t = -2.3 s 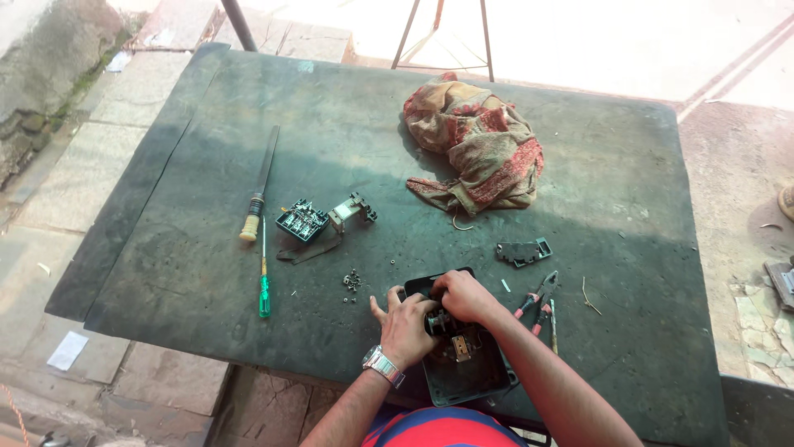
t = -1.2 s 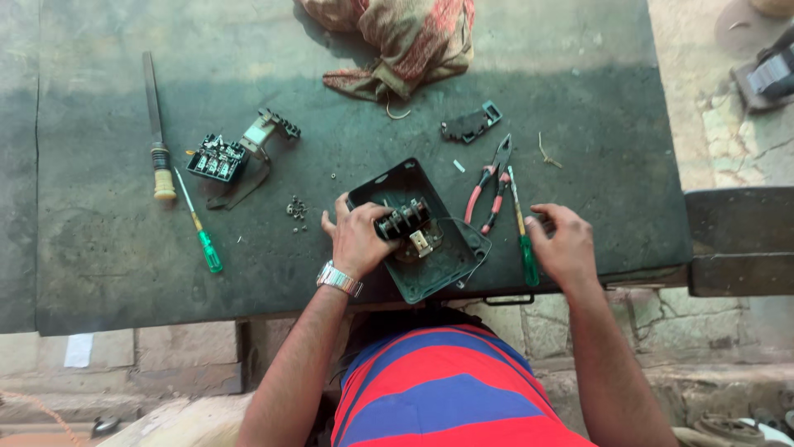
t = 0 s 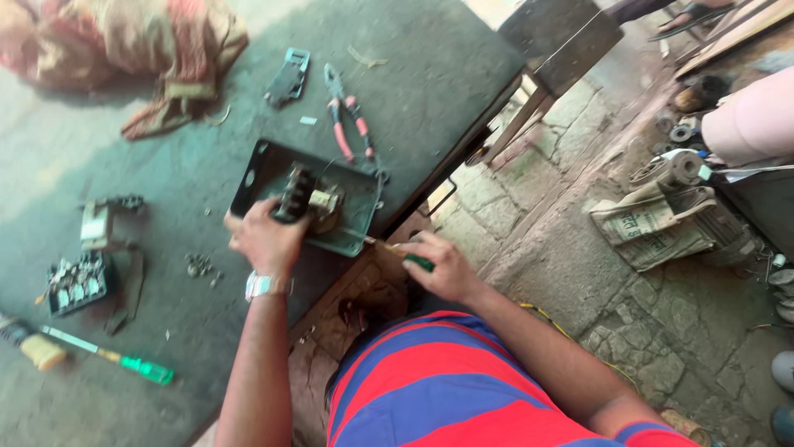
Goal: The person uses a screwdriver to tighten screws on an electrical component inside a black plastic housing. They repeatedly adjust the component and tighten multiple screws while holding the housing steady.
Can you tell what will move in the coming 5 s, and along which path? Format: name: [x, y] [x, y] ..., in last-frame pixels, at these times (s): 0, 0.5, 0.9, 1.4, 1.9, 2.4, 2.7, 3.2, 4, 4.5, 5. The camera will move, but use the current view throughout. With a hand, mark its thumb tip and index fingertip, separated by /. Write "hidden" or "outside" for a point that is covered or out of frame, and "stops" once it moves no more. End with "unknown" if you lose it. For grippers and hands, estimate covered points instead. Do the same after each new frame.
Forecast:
green-handled screwdriver with brownish shaft: [392, 250] [378, 249] [355, 247] [356, 248] [357, 248] [360, 248] [364, 247] [373, 246] [371, 246] [367, 245] [357, 255]
left hand: [309, 217]/[281, 201] [302, 217]/[275, 199] [309, 221]/[279, 209] [281, 202]/[283, 206] [282, 203]/[281, 205] [285, 202]/[284, 203] [284, 203]/[280, 221] [280, 207]/[278, 211] [279, 206]/[276, 216] [280, 205]/[278, 213] [280, 207]/[278, 207]
right hand: [407, 265]/[400, 250] [394, 262]/[381, 246] [387, 264]/[364, 243] [385, 264]/[363, 240] [388, 266]/[363, 244] [392, 264]/[367, 243] [387, 263]/[372, 250] [387, 262]/[378, 247] [380, 263]/[380, 250] [378, 263]/[374, 248] [372, 263]/[371, 252]

